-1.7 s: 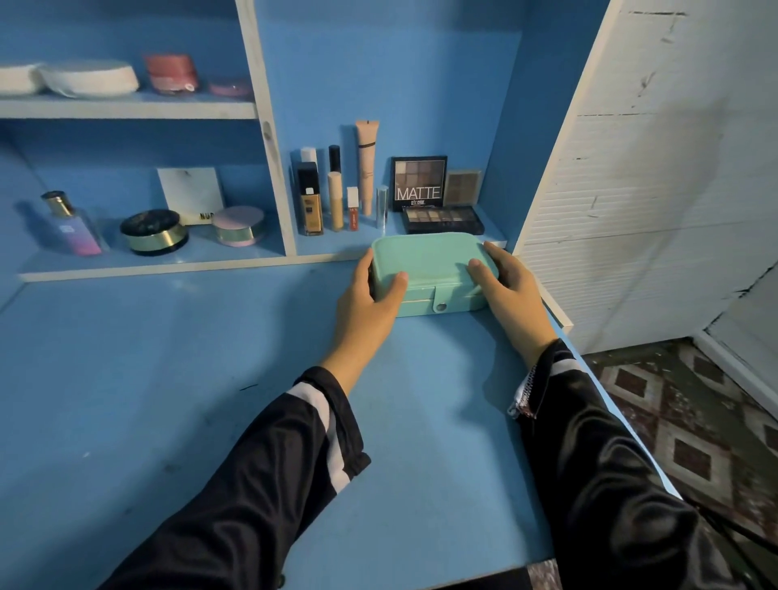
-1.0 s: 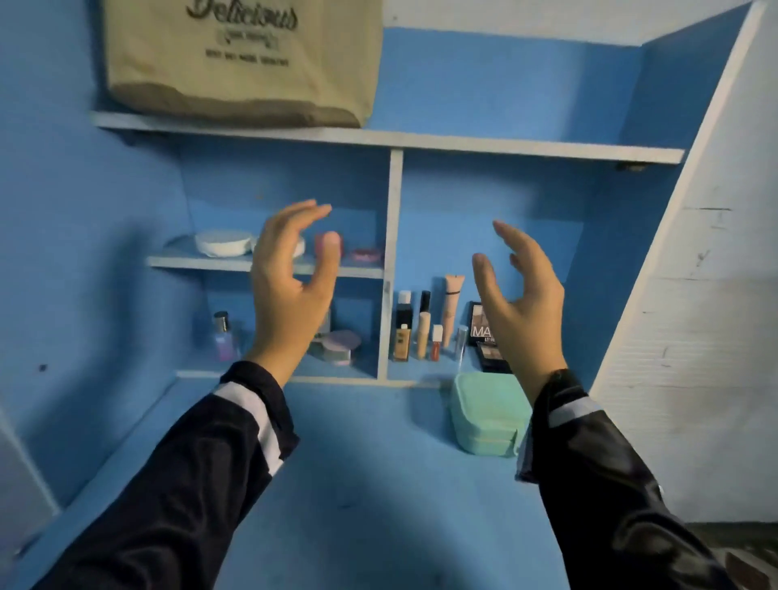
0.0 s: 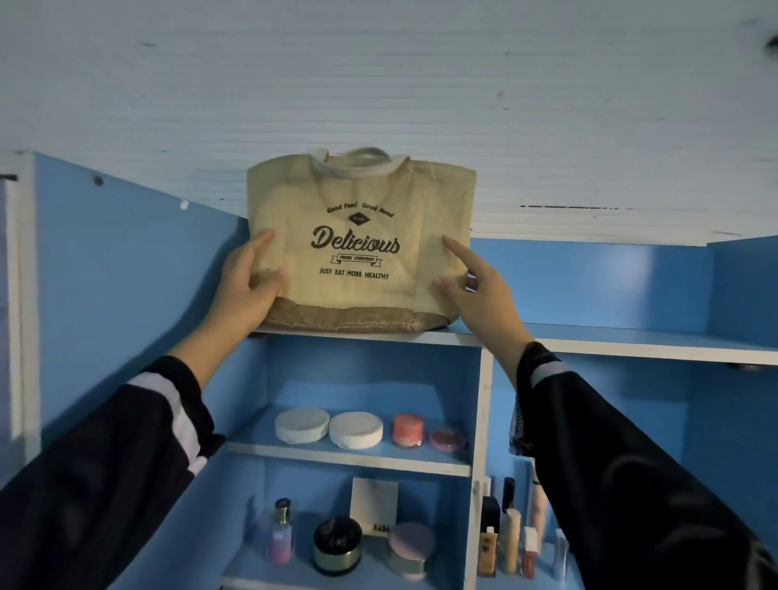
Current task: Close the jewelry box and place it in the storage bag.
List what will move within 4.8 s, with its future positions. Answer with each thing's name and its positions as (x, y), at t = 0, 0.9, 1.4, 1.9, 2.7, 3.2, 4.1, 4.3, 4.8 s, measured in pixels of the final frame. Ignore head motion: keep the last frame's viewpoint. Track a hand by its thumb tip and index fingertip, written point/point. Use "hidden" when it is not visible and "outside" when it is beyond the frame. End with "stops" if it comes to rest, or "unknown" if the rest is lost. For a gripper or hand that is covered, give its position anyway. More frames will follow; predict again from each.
beige zippered tote bag: (357, 243) (409, 247) (427, 246) (430, 319) outside outside outside outside outside
left hand: (283, 268)/(273, 227) (314, 267)/(320, 221) (310, 277)/(290, 195) (272, 368)/(219, 260) outside outside (260, 529)/(261, 485) (258, 542)/(261, 496) outside
right hand: (438, 276)/(443, 238) (518, 272)/(523, 225) (553, 273)/(581, 208) (600, 359)/(645, 276) outside/(581, 580) outside (559, 554)/(548, 512) (568, 560)/(554, 522) outside

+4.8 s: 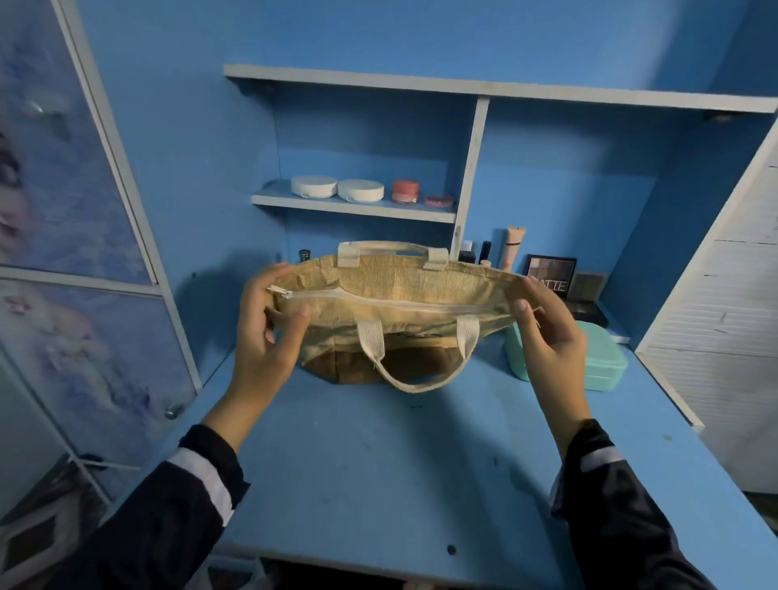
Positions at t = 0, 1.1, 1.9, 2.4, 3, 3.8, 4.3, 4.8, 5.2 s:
beige zippered tote bag: (401, 313) (398, 327) (395, 324) (397, 324) (398, 327) stops
left hand: (305, 300)/(294, 267) (316, 329)/(299, 285) (316, 335)/(297, 295) (314, 341)/(290, 297) (307, 341)/(286, 290) (303, 345)/(289, 296) stops
right hand: (521, 304)/(523, 281) (388, 314)/(385, 283) (344, 328)/(337, 317) (342, 325)/(336, 315) (319, 323)/(315, 316) (302, 332)/(289, 314) (302, 335)/(295, 323) (303, 333)/(291, 327) (305, 337)/(294, 329)

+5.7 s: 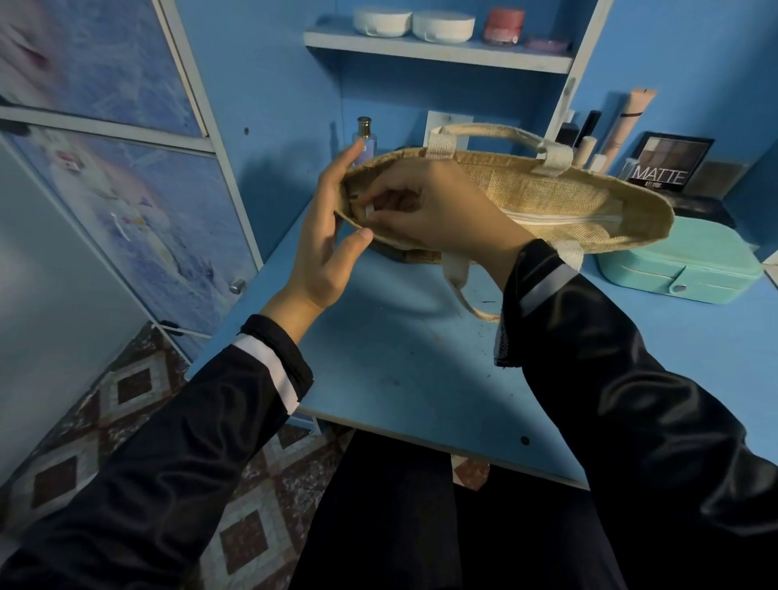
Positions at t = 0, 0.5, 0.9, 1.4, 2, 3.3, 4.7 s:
beige zippered tote bag: (498, 204) (498, 205) (498, 210) (495, 212) (497, 210) (516, 217) (517, 222)
left hand: (373, 219)/(357, 155) (372, 229)/(372, 169) (377, 224)/(372, 169) (380, 227)/(370, 171) (392, 225)/(382, 168) (452, 241)/(426, 174) (452, 242)/(428, 172)
right hand: (371, 213)/(364, 201) (382, 207)/(366, 200) (385, 209)/(373, 201) (443, 216)/(418, 209) (539, 214)/(518, 203) (647, 216)/(626, 207) (646, 221)/(636, 212)

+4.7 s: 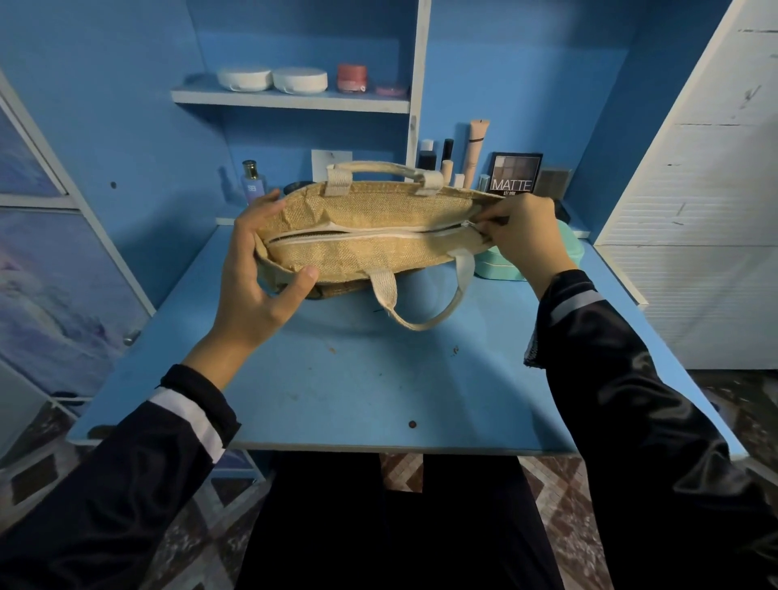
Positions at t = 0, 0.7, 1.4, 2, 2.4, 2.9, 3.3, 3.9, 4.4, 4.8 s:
beige zippered tote bag: (379, 237) (385, 235) (374, 245) (376, 254) (378, 265) (380, 257) (383, 257) (398, 253) (404, 256) (405, 249)
left hand: (316, 261)/(285, 205) (313, 233)/(321, 183) (362, 212)/(385, 189) (363, 209)/(392, 200) (358, 201)/(389, 194) (355, 186)/(387, 176) (365, 189)/(396, 178) (373, 174)/(407, 174) (378, 175)/(412, 171) (373, 165)/(406, 158)
right hand: (487, 223)/(479, 217) (390, 269)/(385, 248) (383, 278)/(379, 265) (366, 269)/(361, 265) (345, 298)/(347, 271) (332, 287)/(341, 257) (340, 290)/(344, 258) (356, 292)/(352, 263) (361, 297)/(356, 266) (369, 298)/(362, 268)

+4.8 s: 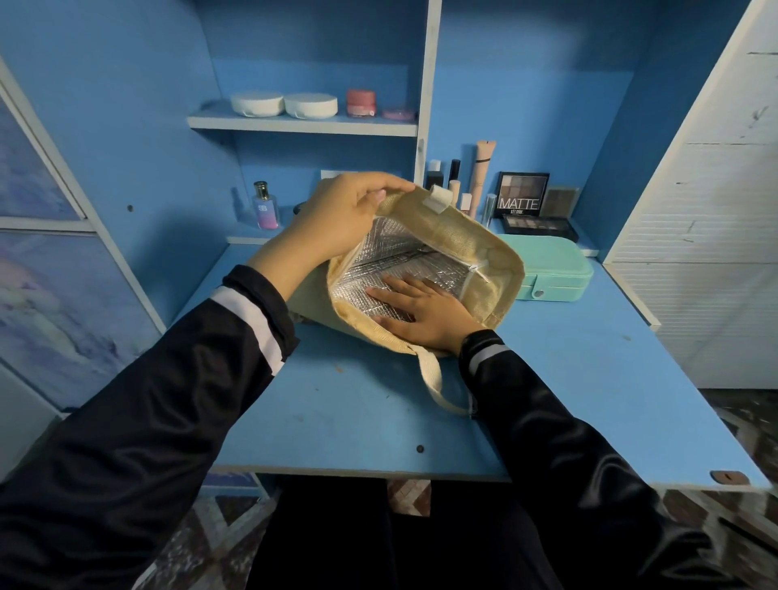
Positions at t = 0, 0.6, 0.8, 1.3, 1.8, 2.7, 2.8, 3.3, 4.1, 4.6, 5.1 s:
mint green jewelry box: (547, 268) (547, 268) (547, 268) (547, 268) (551, 272) (561, 285) (565, 290) (569, 294) (595, 287) (622, 299) (632, 308)
beige zippered tote bag: (413, 270) (413, 277) (412, 281) (428, 288) (434, 290) (440, 290) (441, 291) (445, 292) (427, 281) (432, 288) (443, 294)
left hand: (382, 189)/(414, 182) (390, 204)/(424, 192) (399, 208)/(433, 194) (425, 212)/(459, 198) (429, 213)/(464, 200) (436, 216)/(471, 201) (437, 216)/(473, 200) (442, 226)/(482, 205) (426, 212)/(452, 192) (438, 220)/(467, 205) (449, 223)/(480, 212)
right hand: (377, 318)/(370, 287) (386, 312)/(381, 285) (426, 302)/(420, 281) (550, 288)/(575, 256) (545, 297)/(564, 272) (550, 311)/(579, 274) (554, 318)/(584, 281) (563, 322)/(592, 279) (606, 316)/(636, 277) (640, 330)/(669, 288) (657, 346)/(686, 298)

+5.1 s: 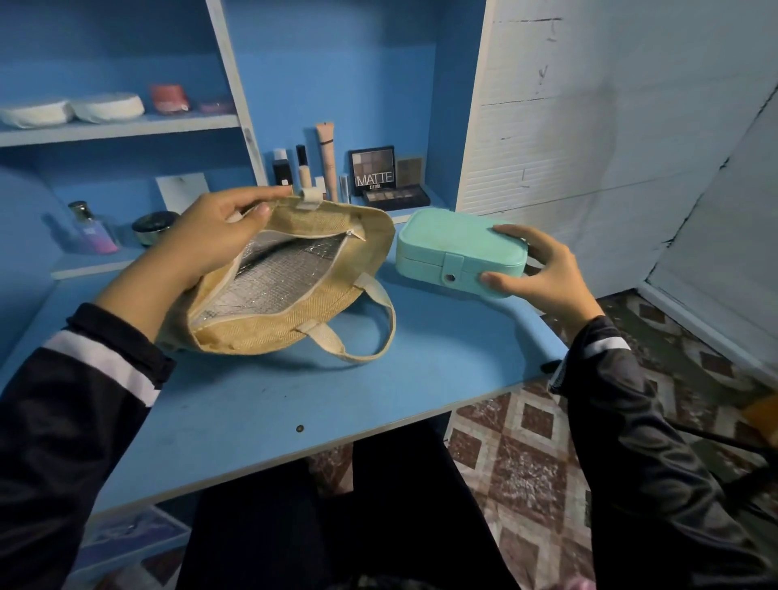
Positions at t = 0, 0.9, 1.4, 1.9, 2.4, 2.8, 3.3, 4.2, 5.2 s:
mint green jewelry box: (461, 251) (438, 246) (399, 261) (300, 286) (269, 283) (261, 290) (248, 286) (237, 279) (224, 279)
beige zippered tote bag: (286, 276) (275, 274) (271, 276) (271, 278) (272, 278) (263, 283) (254, 278) (235, 281) (224, 285)
left hand: (273, 206)/(296, 190) (261, 203)/(285, 182) (261, 200)/(284, 179) (258, 207)/(280, 185) (254, 202)/(280, 184) (245, 207)/(269, 188) (230, 203)/(257, 188) (205, 224)/(226, 204) (192, 217)/(217, 201)
right hand: (481, 277)/(493, 232) (464, 275)/(471, 222) (430, 286)/(430, 233) (327, 310)/(332, 255) (278, 312)/(293, 257) (281, 336)/(289, 269) (280, 318)/(283, 261) (282, 300)/(277, 259) (271, 293)/(264, 256)

